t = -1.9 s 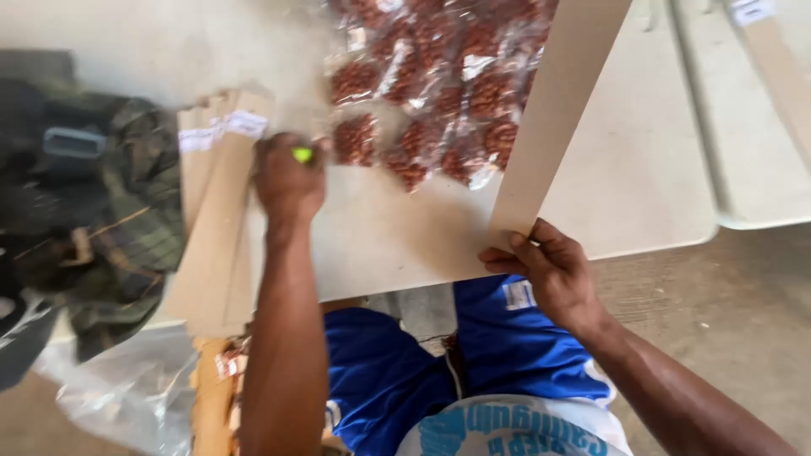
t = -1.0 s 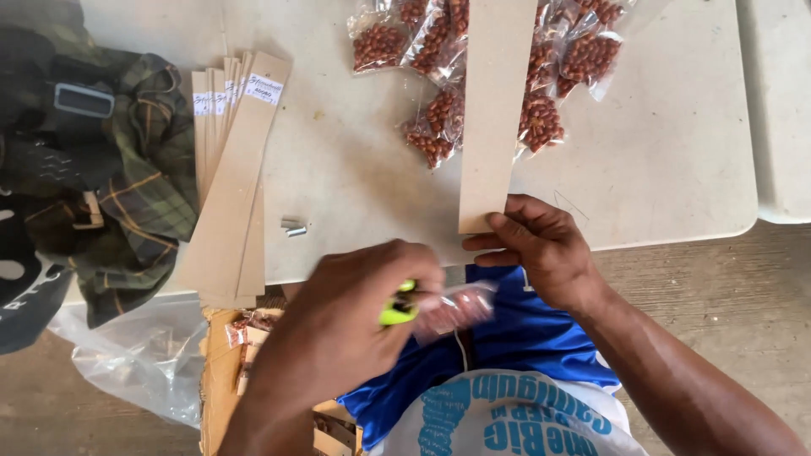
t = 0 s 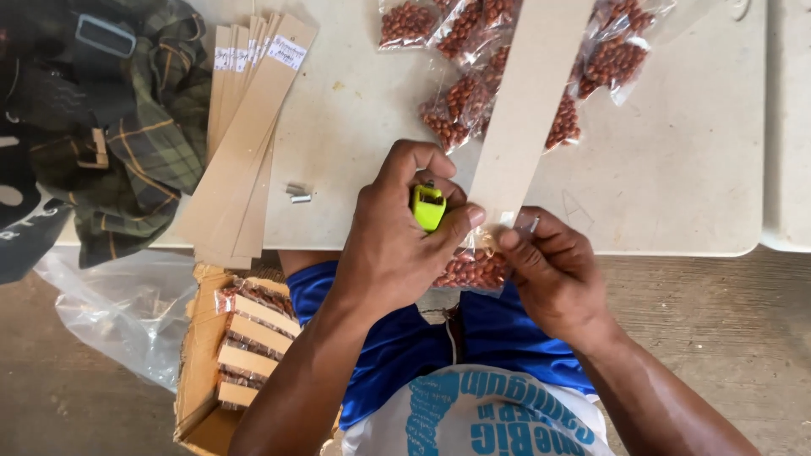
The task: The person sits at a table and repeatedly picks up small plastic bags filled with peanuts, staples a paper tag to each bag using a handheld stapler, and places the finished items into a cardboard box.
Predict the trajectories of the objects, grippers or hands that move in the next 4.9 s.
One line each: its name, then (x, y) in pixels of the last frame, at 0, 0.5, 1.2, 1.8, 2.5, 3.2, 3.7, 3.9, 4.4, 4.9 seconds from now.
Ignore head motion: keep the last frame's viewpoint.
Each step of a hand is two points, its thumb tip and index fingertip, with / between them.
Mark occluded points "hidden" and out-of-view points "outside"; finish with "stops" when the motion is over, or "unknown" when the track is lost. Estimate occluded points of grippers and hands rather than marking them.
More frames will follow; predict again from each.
lime green stapler: (428, 208) (426, 207) (432, 200) (413, 208) (404, 188) (393, 164) (415, 129) (456, 130) (465, 115) (433, 97)
long labeled cardboard strip: (535, 89) (535, 83) (527, 82) (516, 77) outside (608, 28) (589, 22) (580, 26) (551, 38) (533, 12)
small clear bag of peanuts: (474, 262) (468, 259) (469, 251) (468, 246) (505, 210) (524, 220) (517, 217) (531, 218) (514, 219) (531, 224)
left hand: (479, 214)/(450, 177) (481, 213)/(450, 175) (481, 199)/(451, 172) (470, 201)/(432, 188) (425, 310)/(409, 299) (368, 148)/(392, 112) (430, 119)/(421, 75) (514, 141)/(467, 82) (487, 76)/(486, 84) (463, 59)/(473, 104)
right hand: (504, 236)/(501, 248) (501, 229)/(488, 212) (497, 228)/(494, 230) (497, 231)/(491, 212) (536, 193)/(530, 177) (564, 203)/(558, 202) (552, 197)/(553, 179) (544, 189)/(540, 177) (526, 190)/(529, 176) (512, 187)/(514, 180)

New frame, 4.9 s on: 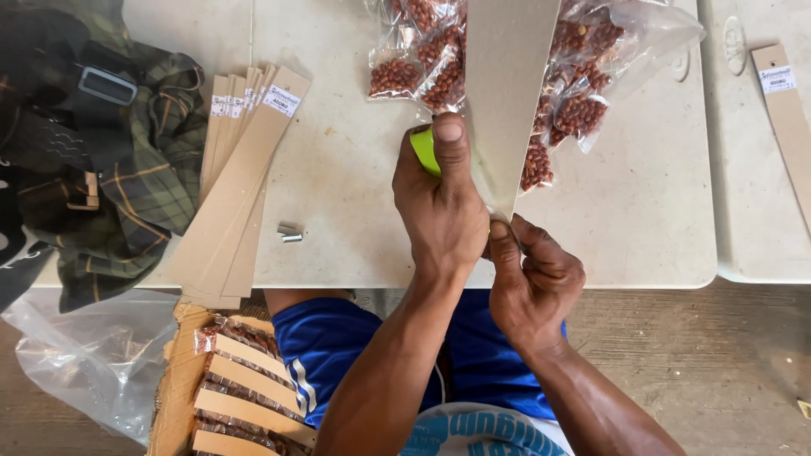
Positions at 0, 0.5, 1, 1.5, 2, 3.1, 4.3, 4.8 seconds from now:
lime green stapler: (427, 149) (459, 126) (479, 73) (414, 246) (430, 255) (420, 249) (402, 258) (427, 203)
long labeled cardboard strip: (509, 76) (614, 113) (705, 153) (552, 116) (538, 130) (522, 142) (531, 134) (524, 139)
small clear bag of peanuts: (516, 258) (528, 260) (579, 263) hidden hidden hidden (460, 283) hidden
small clear bag of peanuts: hidden hidden (490, 122) (474, 263) (490, 276) (488, 283) (497, 281) (495, 284)
left hand: (454, 120)/(461, 155) (484, 138)/(468, 124) (490, 101)/(491, 64) (444, 251)/(440, 252) (471, 245)/(441, 250) (470, 253)/(452, 226) (420, 224)/(412, 225) (451, 188)/(440, 176)
right hand: (497, 225)/(499, 219) (567, 240)/(562, 246) (612, 258)/(630, 274) (512, 250)/(520, 241) (510, 255)/(511, 253) (513, 249)/(510, 263) (515, 246)/(513, 252) (507, 247)/(512, 267)

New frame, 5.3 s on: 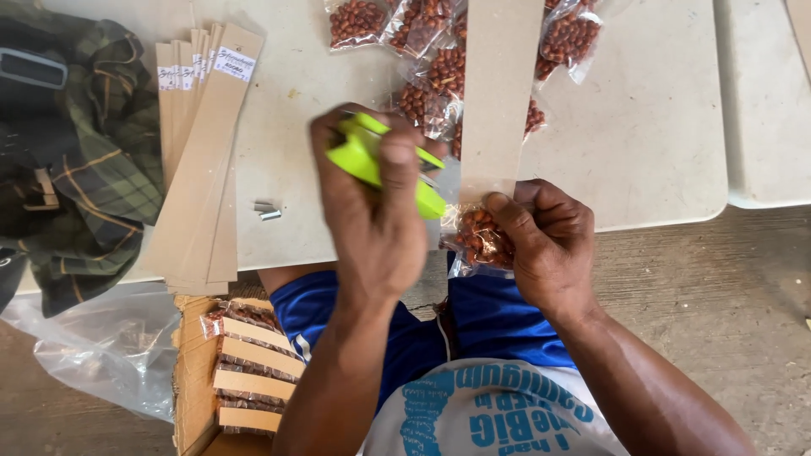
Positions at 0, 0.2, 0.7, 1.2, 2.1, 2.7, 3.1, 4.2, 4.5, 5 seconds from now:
lime green stapler: (384, 165) (403, 163) (398, 190) (406, 152) (603, 38) (521, 158) (475, 218) (366, 260) (355, 283) (451, 210)
long labeled cardboard strip: (499, 76) (496, 79) (500, 83) (482, 86) (778, 87) (659, 85) (557, 90) (567, 83) (535, 89) (535, 86)
small clear bag of peanuts: (483, 237) (479, 240) (477, 241) (471, 251) (609, 232) (581, 226) (562, 238) (504, 277) (493, 277) (500, 291)
small clear bag of peanuts: (570, 41) (570, 41) (570, 41) (570, 41) (595, 112) (616, 169) (498, 262) (512, 235) (499, 235) (527, 256)
left hand: (396, 146)/(383, 120) (416, 140)/(414, 130) (424, 181)/(399, 148) (424, 115)/(435, 106) (584, 33)/(606, 17) (560, 179)/(552, 176) (500, 221)/(484, 196) (343, 207)/(358, 219) (405, 269)/(391, 262) (514, 208)/(483, 194)
right hand: (494, 197)/(495, 211) (490, 198)/(484, 207) (490, 201)/(486, 204) (478, 209)/(476, 207) (638, 219)/(656, 233) (605, 204)/(602, 180) (552, 216)/(520, 219) (529, 203)/(538, 225) (509, 205)/(516, 217) (516, 226)/(509, 230)

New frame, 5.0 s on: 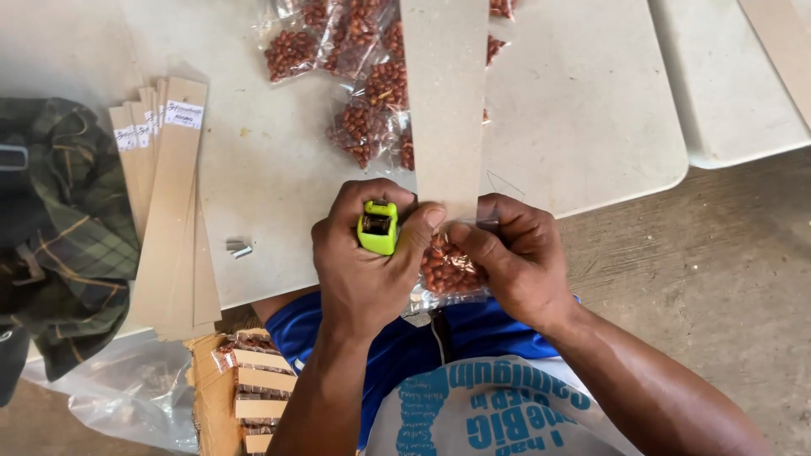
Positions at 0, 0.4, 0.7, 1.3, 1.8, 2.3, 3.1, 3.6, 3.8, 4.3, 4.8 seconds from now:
lime green stapler: (378, 227) (365, 216) (357, 203) (311, 205) (331, 198) (333, 179) (376, 261) (306, 201) (305, 213) (300, 206) (299, 187)
long labeled cardboard strip: (446, 89) (437, 85) (444, 81) (439, 74) (430, 82) (395, 89) (372, 159) (763, 28) outside outside outside
small clear bag of peanuts: hidden hidden hidden hidden hidden hidden hidden (559, 233) (587, 184) (546, 154) (543, 160)
small clear bag of peanuts: (450, 295) (437, 291) (441, 285) (447, 281) hidden hidden hidden (595, 239) (631, 190) (569, 142) (564, 149)
small clear bag of peanuts: (450, 262) (428, 258) (425, 251) (433, 246) (423, 259) (414, 273) (426, 347) (613, 211) (652, 148) (588, 103) (601, 91)
left hand: (439, 214)/(407, 206) (423, 206)/(390, 196) (417, 202)/(390, 184) (344, 178)/(325, 174) (338, 160)/(349, 166) (352, 142)/(369, 178) (371, 215)/(393, 230) (335, 194)/(297, 185) (333, 201)/(298, 196) (313, 191)/(293, 190) (317, 168)/(295, 167)
right hand: (456, 228)/(450, 233) (445, 216)/(441, 229) (449, 207)/(449, 227) (451, 201)/(446, 209) (439, 210)/(431, 199) (420, 219)/(416, 231) (428, 299)/(431, 311) (606, 220)/(639, 182) (690, 108)/(666, 98) (608, 80)/(590, 78) (599, 69)/(588, 61)

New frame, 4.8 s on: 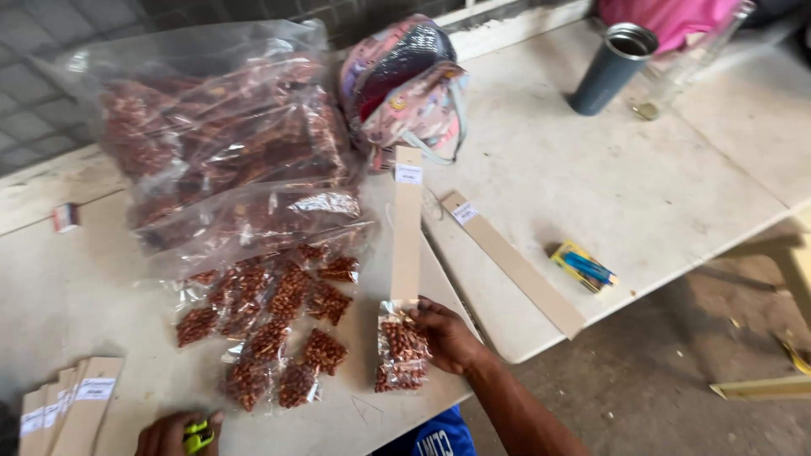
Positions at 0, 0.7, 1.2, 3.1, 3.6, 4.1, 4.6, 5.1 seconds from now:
lime green stapler: (198, 436) (191, 400) (228, 359) (228, 416) outside outside outside outside
long labeled cardboard strip: (407, 234) (443, 246) (438, 235) hidden (311, 345) (282, 375) (272, 369) (287, 366)
small clear bag of peanuts: (402, 375) (401, 381) (407, 366) (381, 393) hidden hidden hidden hidden
small clear bag of peanuts: (400, 374) (414, 369) (420, 350) (387, 379) (351, 443) outside outside outside
small clear bag of peanuts: (402, 339) (418, 344) (426, 328) (386, 356) (323, 431) outside outside outside
small clear bag of peanuts: (247, 384) (247, 384) hidden (251, 427) outside outside outside outside
left hand: (218, 412)/(196, 416) (208, 386)/(192, 373) (247, 352)/(224, 362) (236, 419)/(210, 417) outside outside/(255, 450) outside outside
right hand: (410, 315)/(403, 310) (451, 350)/(443, 329) (439, 301)/(434, 304) (383, 335)/(374, 321) (332, 398)/(336, 397) outside/(296, 453) (286, 451)/outside outside/(297, 455)

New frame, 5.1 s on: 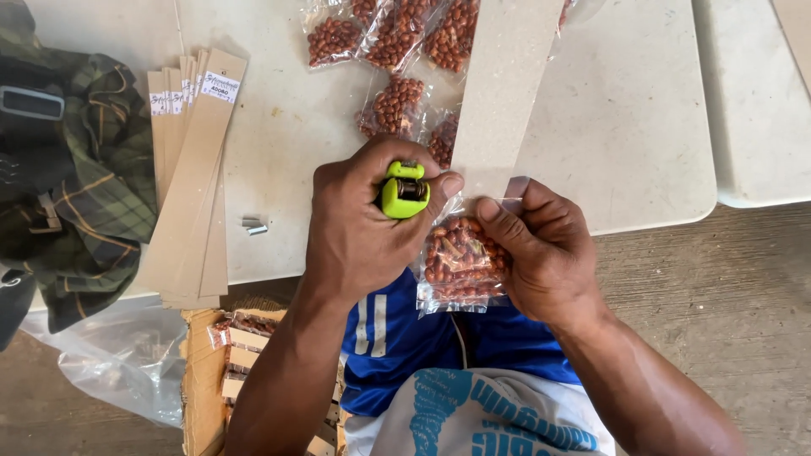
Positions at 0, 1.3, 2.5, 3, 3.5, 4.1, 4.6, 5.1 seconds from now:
lime green stapler: (405, 190) (416, 64) (376, 99) (419, 48) (454, 71) (487, 161) (458, 164) (359, 198)
long labeled cardboard strip: (504, 82) (558, 39) (492, 44) (691, 38) (709, 59) (578, 61) (562, 70) (582, 64)
small clear bag of peanuts: (456, 299) (490, 271) hidden (538, 250) (521, 267) (496, 293) (483, 295) (494, 286)
small clear bag of peanuts: (463, 284) (495, 258) hidden (553, 232) (565, 234) (502, 273) (490, 281) (501, 274)
small clear bag of peanuts: (465, 246) (503, 219) (451, 244) (570, 201) (578, 207) (534, 237) (492, 266) hidden
small clear bag of peanuts: hidden hidden hidden (455, 37) (479, 105) (522, 217) (505, 226) (514, 222)
left hand: (460, 186)/(429, 177) (488, 37)/(464, 59) (414, 65)/(433, 89) (427, 66)/(412, 17) (480, 100)/(475, 66) (525, 172)/(513, 151) (496, 166)/(489, 162) (393, 182)/(378, 174)
right hand: (482, 209)/(484, 206) (524, 182)/(539, 209) (467, 202)/(464, 182) (616, 166)/(613, 174) (627, 177)/(631, 183) (547, 204)/(535, 187) (531, 191)/(534, 204) (547, 184)/(550, 202)

